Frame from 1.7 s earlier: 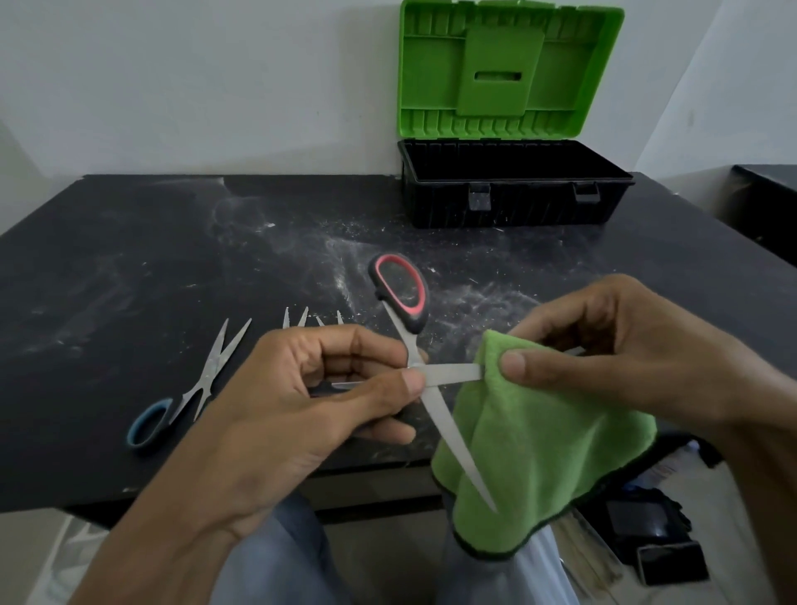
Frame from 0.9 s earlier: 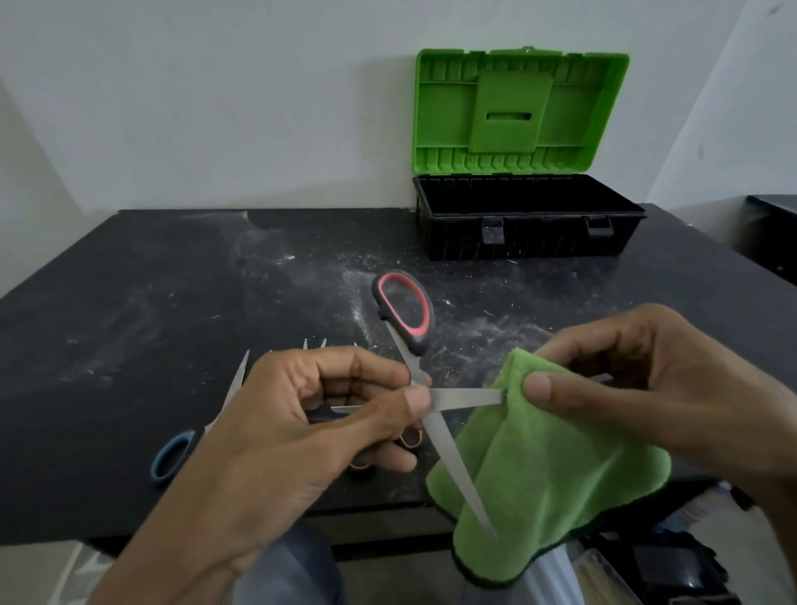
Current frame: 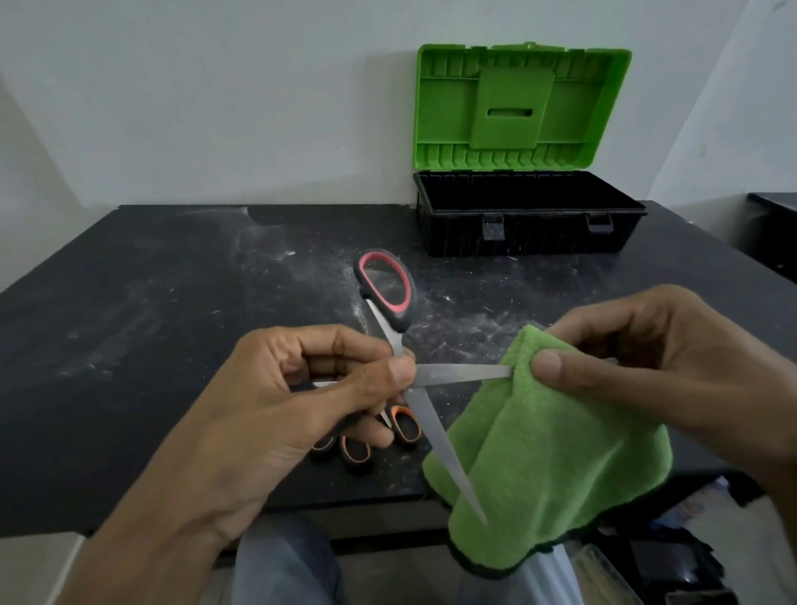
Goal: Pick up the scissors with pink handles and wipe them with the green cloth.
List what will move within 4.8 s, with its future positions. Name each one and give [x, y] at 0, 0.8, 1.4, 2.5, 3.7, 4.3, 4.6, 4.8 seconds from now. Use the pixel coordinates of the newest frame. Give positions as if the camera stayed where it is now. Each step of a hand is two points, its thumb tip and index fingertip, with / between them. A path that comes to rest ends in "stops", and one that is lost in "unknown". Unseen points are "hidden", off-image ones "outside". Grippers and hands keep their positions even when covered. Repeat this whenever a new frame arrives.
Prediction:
scissors with pink and black handles: [410, 373] [422, 379] [415, 375] [416, 386] [401, 378] [404, 375] [413, 390] [412, 388]
green cloth with black trim: [544, 449] [543, 454] [559, 441] [561, 471] [584, 443] [558, 437] [548, 462] [561, 441]
left hand: [420, 377]/[420, 377] [442, 387]/[427, 382] [426, 389]/[426, 379] [431, 394]/[421, 387] [416, 393]/[414, 380] [415, 384]/[416, 374] [430, 397]/[426, 381] [431, 399]/[431, 383]
right hand: [528, 353]/[510, 366] [548, 375]/[517, 381] [585, 364]/[548, 364] [567, 373]/[533, 383] [596, 365]/[566, 356] [596, 366]/[558, 340] [549, 382]/[515, 376] [580, 366]/[543, 356]

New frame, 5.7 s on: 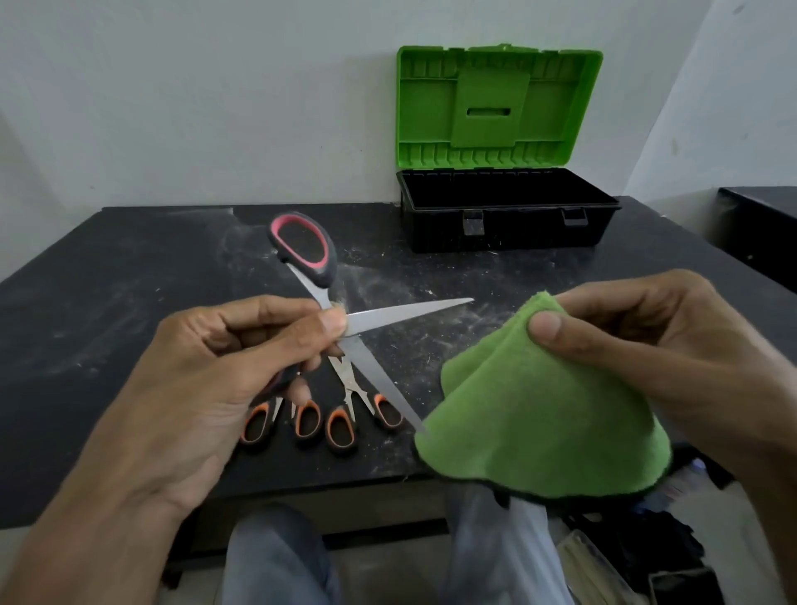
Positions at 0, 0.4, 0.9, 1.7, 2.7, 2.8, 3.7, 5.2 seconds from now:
scissors with pink and black handles: [341, 327] [378, 339] [399, 346] [408, 333] [382, 328] [385, 323] [398, 353] [424, 372]
green cloth with black trim: [542, 409] [526, 399] [533, 436] [517, 407] [497, 390] [497, 375] [485, 414] [493, 452]
left hand: [344, 331]/[354, 321] [384, 346]/[388, 334] [404, 368]/[414, 341] [369, 334]/[409, 363] [400, 354]/[399, 332] [402, 347]/[404, 324] [405, 374]/[414, 374] [440, 370]/[445, 379]
right hand: [549, 325]/[520, 330] [545, 318]/[511, 311] [510, 342]/[493, 361] [519, 327]/[510, 323] [540, 314]/[506, 299] [552, 302]/[511, 286] [477, 332]/[475, 334] [465, 389]/[456, 400]

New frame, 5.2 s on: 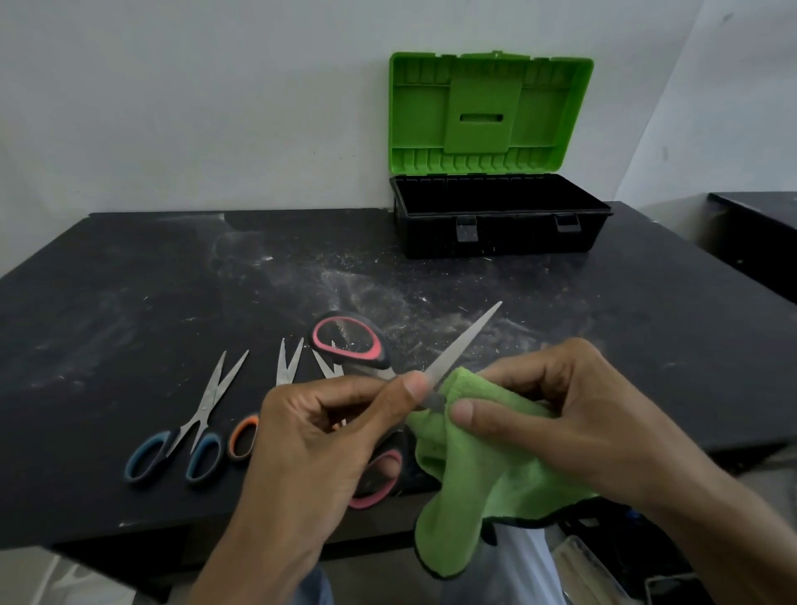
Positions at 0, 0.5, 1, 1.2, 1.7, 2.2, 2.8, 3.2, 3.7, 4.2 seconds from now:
scissors with pink and black handles: [417, 388] [415, 390] [401, 385] [378, 372] [369, 351] [363, 345] [351, 343] [365, 356] [361, 339] [380, 350]
green cloth with black trim: [488, 470] [482, 475] [470, 480] [484, 463] [485, 443] [455, 434] [469, 428] [468, 415] [467, 422] [513, 358]
left hand: [433, 386]/[438, 394] [433, 393]/[438, 399] [416, 379]/[424, 392] [389, 364]/[400, 378] [377, 344]/[392, 355] [371, 331]/[389, 349] [367, 332]/[378, 353] [386, 348]/[399, 363] [378, 333]/[394, 352] [409, 364]/[409, 363]
right hand: [459, 404]/[450, 415] [446, 402]/[439, 414] [450, 403]/[446, 417] [470, 391]/[465, 404] [469, 365]/[463, 381] [435, 337]/[426, 360] [461, 338]/[450, 356] [461, 365]/[461, 346] [480, 349]/[461, 356] [551, 284]/[515, 279]

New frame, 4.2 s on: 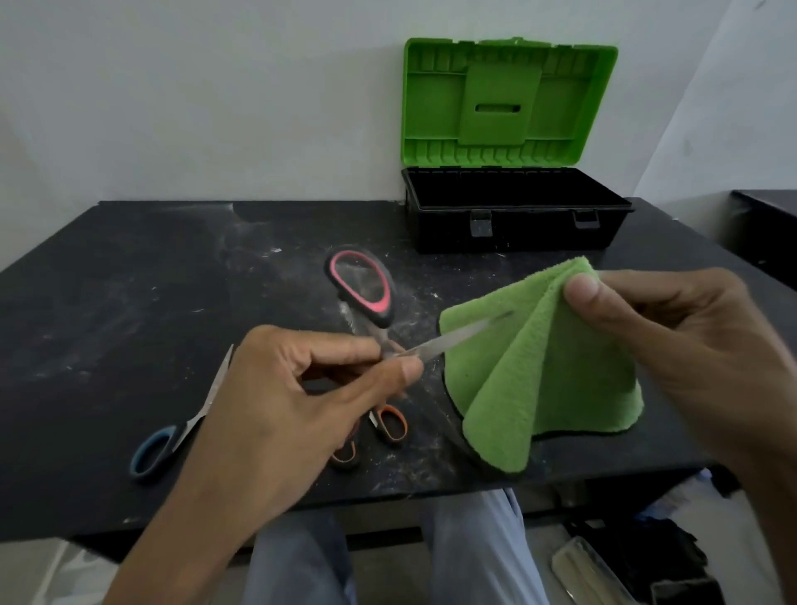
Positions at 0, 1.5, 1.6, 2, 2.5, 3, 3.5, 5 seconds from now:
scissors with pink and black handles: [396, 353] [439, 401] [433, 407] [432, 412] [444, 424] [430, 416] [406, 393] [472, 233]
green cloth with black trim: [538, 364] [499, 450] [513, 451] [501, 458] [502, 479] [521, 474] [540, 460] [556, 378]
left hand: [428, 369]/[427, 367] [453, 437]/[456, 437] [438, 431]/[447, 432] [437, 437]/[442, 437] [463, 461]/[456, 453] [451, 440]/[437, 441] [423, 419]/[409, 422] [485, 238]/[479, 243]
right hand: [582, 286]/[542, 280] [464, 388]/[449, 385] [481, 379]/[472, 383] [469, 391]/[453, 395] [466, 411]/[450, 416] [500, 402]/[486, 408] [552, 362]/[521, 381] [504, 266]/[486, 285]

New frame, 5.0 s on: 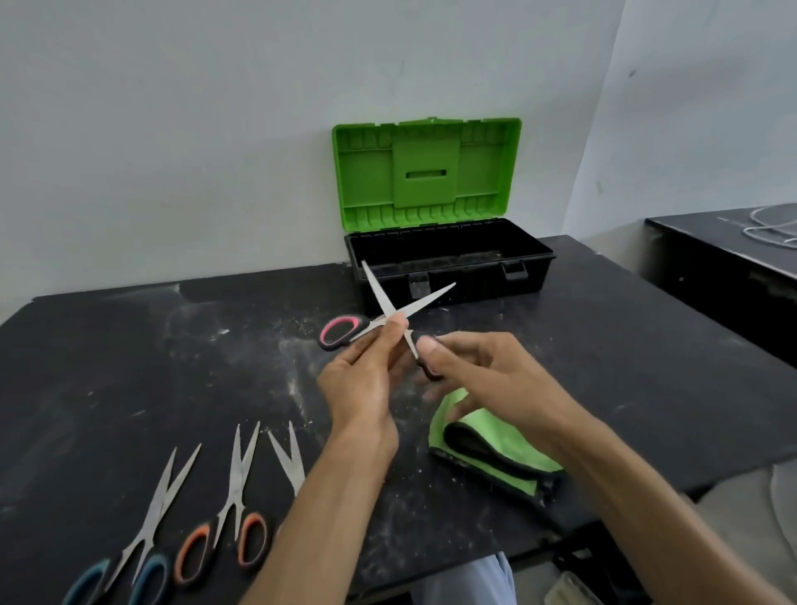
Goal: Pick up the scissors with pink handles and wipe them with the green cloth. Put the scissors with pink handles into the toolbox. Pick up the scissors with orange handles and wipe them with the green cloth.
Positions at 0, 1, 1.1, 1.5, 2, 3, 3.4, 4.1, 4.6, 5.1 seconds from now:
scissors with pink and black handles: [396, 319] [440, 227] [442, 231] [444, 245] hidden hidden hidden hidden hidden hidden
green cloth with black trim: [492, 447] [492, 447] [492, 447] [492, 447] [492, 447] [492, 447] [492, 447] [492, 447] [492, 447] [492, 392]
scissors with orange and black handles: [309, 480] [309, 480] [309, 480] [309, 480] [309, 480] [309, 480] [309, 480] [326, 402] [314, 426] [343, 398]
left hand: [407, 323]/[405, 325] [429, 237]/[434, 278] [427, 234]/[429, 274] [395, 256]/[386, 250] [391, 256]/[386, 271] [301, 347]/[280, 311] [324, 571]/[286, 491] [277, 445]/[290, 430] [301, 434]/[307, 429] [334, 397]/[349, 401]
right hand: [426, 350]/[415, 365] [431, 235]/[438, 254] [429, 234]/[433, 248] [442, 242]/[447, 250] [443, 271]/[451, 263] [335, 325]/[337, 327] [313, 538]/[321, 464] [358, 456]/[358, 413] [419, 419]/[447, 390] [479, 348]/[511, 391]

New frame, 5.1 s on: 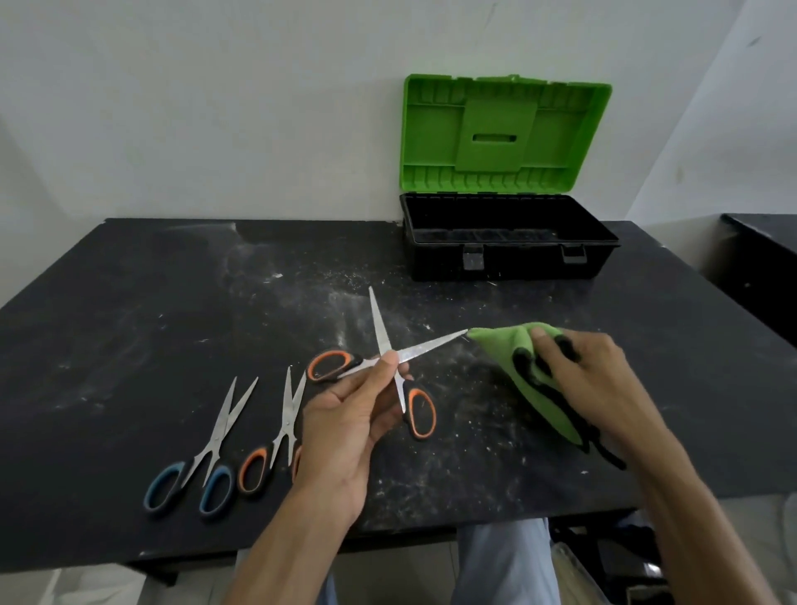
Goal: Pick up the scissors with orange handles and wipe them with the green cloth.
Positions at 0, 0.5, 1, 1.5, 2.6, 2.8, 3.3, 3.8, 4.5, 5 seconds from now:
green cloth with black trim: [536, 374] [504, 359] [446, 362] [516, 444] [477, 420] [490, 424] [475, 435] [462, 457] [450, 433] [462, 449]
scissors with orange and black handles: [391, 358] [416, 347] [404, 316] [420, 345] [406, 336] [403, 340] [407, 355] [397, 370] [345, 351] [325, 371]
left hand: [393, 359]/[404, 364] [423, 346]/[426, 352] [415, 320]/[421, 320] [428, 352]/[435, 337] [423, 353]/[427, 339] [421, 354]/[424, 345] [429, 374]/[426, 351] [416, 388]/[411, 363] [347, 361]/[362, 351] [322, 383]/[352, 383]
right hand: [533, 331]/[559, 377] [536, 259]/[566, 308] [539, 310]/[485, 315] [481, 341]/[461, 347] [478, 348]/[464, 347] [483, 345]/[468, 342] [449, 357]/[436, 358] [433, 379]/[436, 394] [414, 347]/[412, 366] [421, 433]/[427, 373]

